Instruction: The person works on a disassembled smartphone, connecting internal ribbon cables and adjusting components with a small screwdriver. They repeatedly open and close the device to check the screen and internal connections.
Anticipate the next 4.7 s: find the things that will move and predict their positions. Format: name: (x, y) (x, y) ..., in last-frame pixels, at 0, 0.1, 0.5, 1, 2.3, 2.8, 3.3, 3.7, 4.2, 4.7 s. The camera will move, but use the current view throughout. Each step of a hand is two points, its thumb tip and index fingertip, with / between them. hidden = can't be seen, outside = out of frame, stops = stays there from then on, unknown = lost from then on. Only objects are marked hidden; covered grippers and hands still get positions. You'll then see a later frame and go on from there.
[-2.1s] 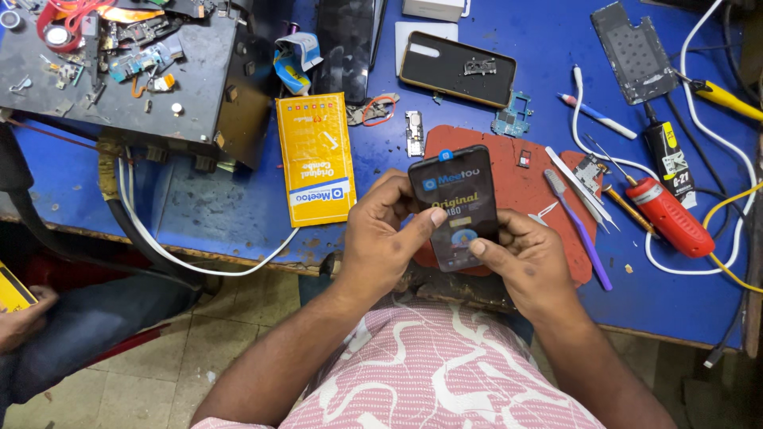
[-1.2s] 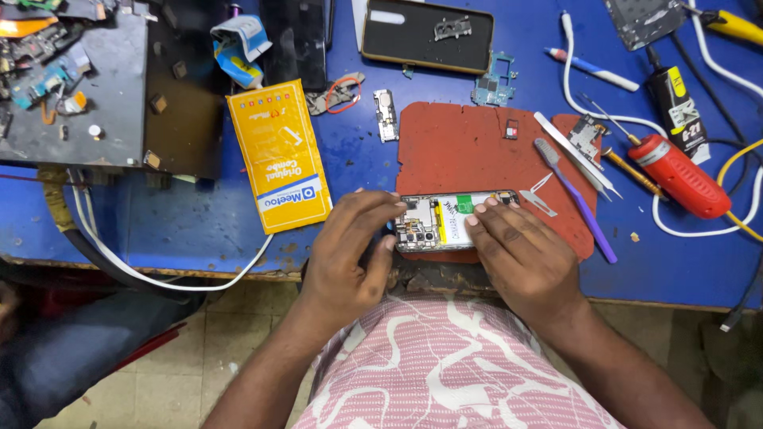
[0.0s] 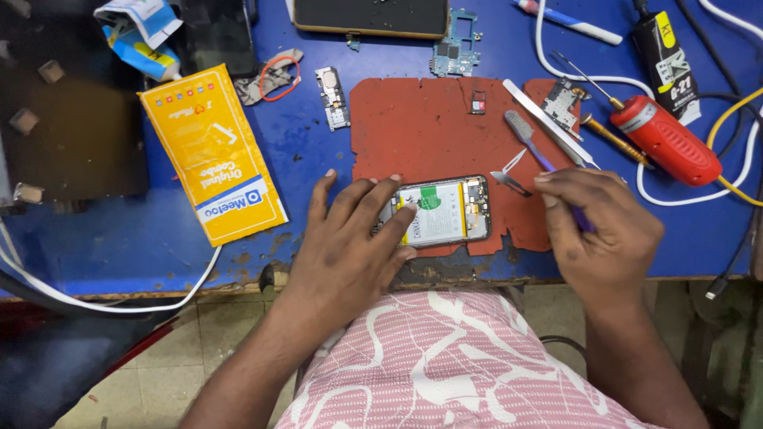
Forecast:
opened smartphone with exposed battery: (429, 213) (431, 213) (429, 218) (418, 213) (404, 211) stops
left hand: (409, 257)/(407, 211) (408, 258)/(409, 212) (407, 257)/(406, 215) (412, 253)/(412, 220) (395, 250)/(386, 216) (393, 248)/(384, 215) (400, 241)/(385, 200) stops
right hand: (550, 185)/(550, 185) (549, 193)/(547, 191) (541, 201)/(541, 196) (529, 159)/(528, 144) (419, 221)/(392, 195) (423, 217)/(394, 191) (434, 209)/(410, 191) (423, 211)/(400, 190) (429, 214)/(401, 197) (432, 207)/(411, 185)

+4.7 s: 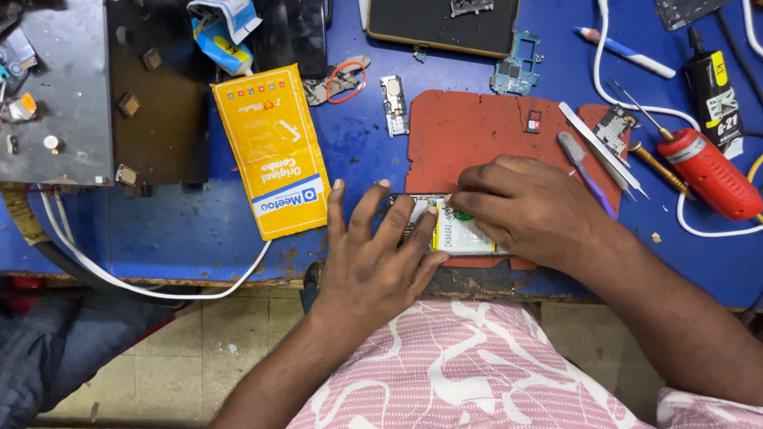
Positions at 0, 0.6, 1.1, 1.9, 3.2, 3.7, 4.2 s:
opened smartphone with exposed battery: (451, 225) (448, 221) (446, 225) (451, 223) (464, 230) (473, 220) (469, 219)
left hand: (442, 257)/(426, 215) (441, 259)/(430, 225) (440, 261)/(428, 228) (440, 261)/(431, 226) (450, 267)/(432, 221) (457, 257)/(442, 210) (448, 257)/(434, 202)
right hand: (475, 223)/(456, 200) (465, 221)/(440, 203) (455, 230)/(430, 207) (500, 217)/(477, 201) (536, 286)/(538, 273) (628, 279)/(633, 279) (555, 221)/(563, 208)

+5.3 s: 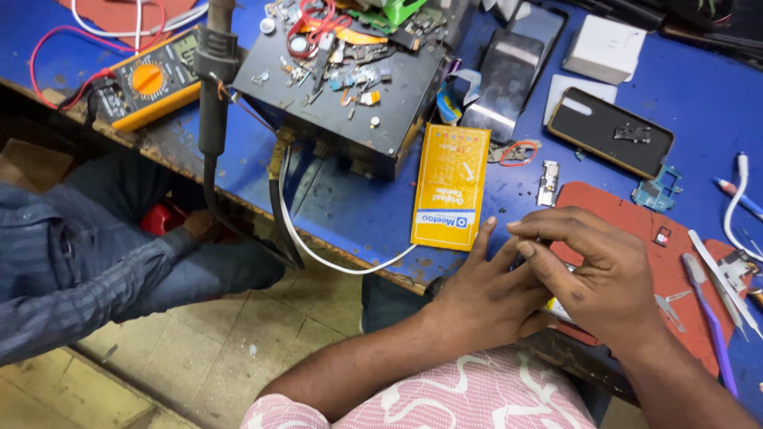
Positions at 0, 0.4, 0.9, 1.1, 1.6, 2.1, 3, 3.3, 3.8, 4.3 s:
opened smartphone with exposed battery: (560, 310) (572, 295) (557, 298) (560, 302) (554, 297) stops
left hand: (547, 320)/(553, 282) (551, 323)/(556, 275) (564, 322)/(564, 275) (569, 325)/(568, 276) (566, 322)/(567, 276) (563, 322)/(563, 275) (567, 323)/(566, 277) (567, 324)/(564, 279) (565, 325)/(566, 279) (549, 318)/(553, 269)
right hand: (527, 247)/(521, 227) (569, 267)/(568, 244) (621, 302)/(625, 283) (632, 312)/(637, 292) (602, 373)/(609, 355) (705, 324)/(712, 316) (716, 367)/(709, 325) (735, 354)/(732, 328) (692, 331)/(701, 324) (675, 321)/(683, 302)

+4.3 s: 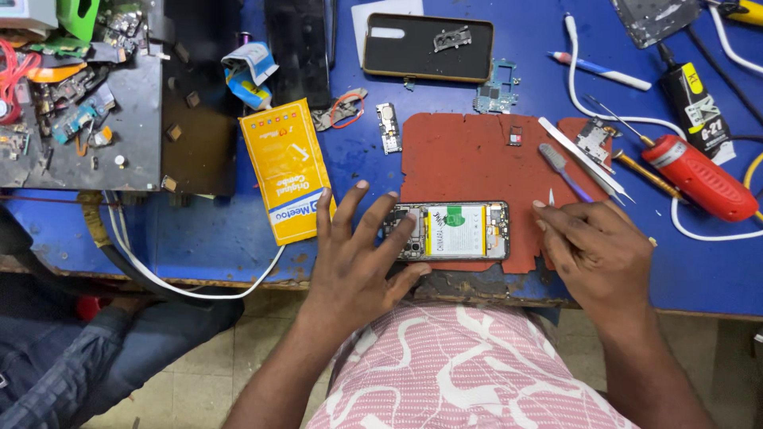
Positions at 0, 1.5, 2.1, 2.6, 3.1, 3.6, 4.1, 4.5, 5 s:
opened smartphone with exposed battery: (447, 231) (394, 268) (347, 311) stops
tiny white strip: hidden hidden hidden hidden hidden hidden outside (146, 309) (242, 283)
left hand: (426, 271)/(409, 223) (389, 287)/(374, 257) (213, 286)/(197, 275) (136, 297)/(115, 292) (123, 298)/(101, 294) (3, 286)/outside outside (153, 317)/(132, 319) (262, 314)/(255, 297)
right hand: (542, 222)/(540, 203) (551, 220)/(547, 215) (567, 200)/(564, 194) (567, 186)/(564, 181) (563, 183)/(562, 176) unknown

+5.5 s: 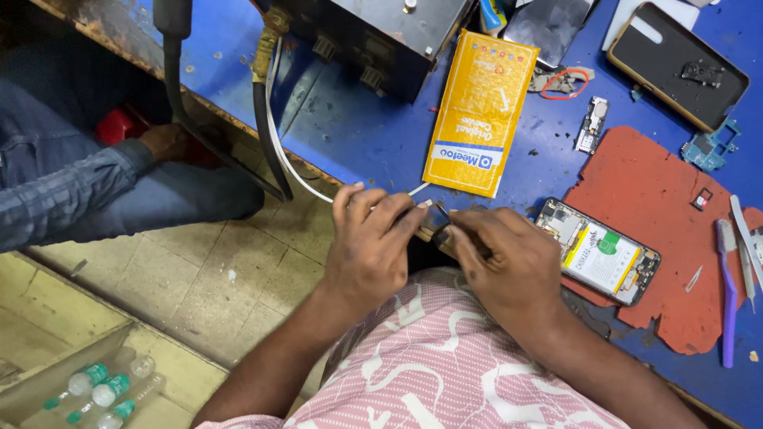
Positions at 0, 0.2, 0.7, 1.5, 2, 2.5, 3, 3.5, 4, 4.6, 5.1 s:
opened smartphone with exposed battery: (595, 251) (595, 251) (595, 251) (595, 251) (595, 251) (595, 251) (595, 251) (595, 251) (595, 251) (597, 226) (593, 228)
steel scalpel blade: (442, 211) (435, 208) (434, 208) (442, 205) (447, 202) (462, 213) (466, 196) stops
tiny white strip: (428, 204) (427, 204) (427, 208) (431, 209) (433, 213) (429, 208) (522, 88) (616, 206) (595, 212) (590, 207) (596, 207)
left hand: (405, 227)/(422, 206) (407, 237)/(423, 208) (404, 241)/(424, 211) (415, 238)/(422, 211) (427, 218)/(427, 211) (419, 212)/(425, 206) (391, 123)/(384, 115) (373, 38)/outside (444, 143)/(445, 132) (552, 243)/(578, 223) (551, 247)/(575, 221)
right hand: (452, 229)/(456, 213) (441, 224)/(446, 209) (435, 223)/(438, 206) (454, 244)/(457, 225) (461, 227)/(466, 207) (478, 217)/(484, 213) (528, 92)/(535, 86) (622, 208)/(627, 203) (602, 218)/(605, 208) (598, 217)/(601, 203) (605, 213)/(611, 204)

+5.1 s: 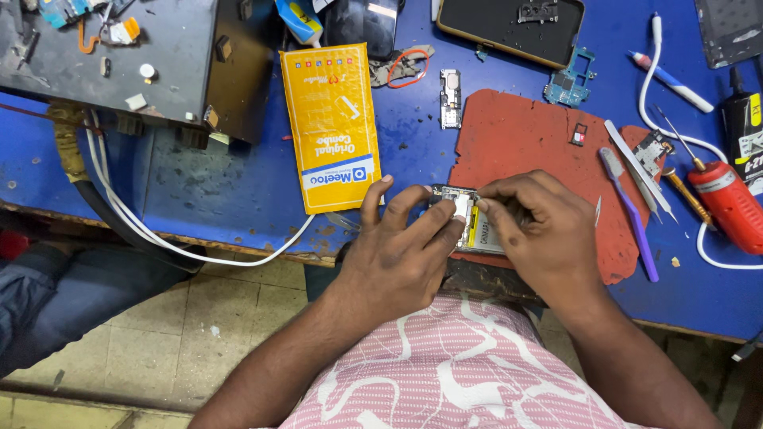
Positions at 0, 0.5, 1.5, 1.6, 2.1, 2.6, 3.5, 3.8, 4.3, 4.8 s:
opened smartphone with exposed battery: (479, 222) (481, 224) (485, 221) (488, 222) (500, 228) (509, 229) (504, 234) stops
black motherboard cover plate: (651, 154) (651, 154) (651, 154) (651, 154) (651, 154) (662, 164) (525, 170) (511, 161) (544, 210) (504, 186)
left hand: (442, 253)/(456, 222) (442, 253)/(457, 223) (446, 250)/(459, 218) (450, 250)/(463, 213) (476, 254)/(474, 208) (469, 251)/(471, 205) (500, 183)/(496, 181) (486, 162)/(486, 169) (483, 193)/(491, 176) (500, 205)/(498, 172)
right hand: (486, 203)/(488, 192) (486, 231)/(472, 203) (530, 223)/(505, 199) (535, 222)/(513, 202) (658, 199)/(653, 188) (665, 183)/(700, 145) (540, 195)/(545, 159) (554, 181)/(547, 151) (559, 213)/(571, 210) (506, 245)/(528, 201)

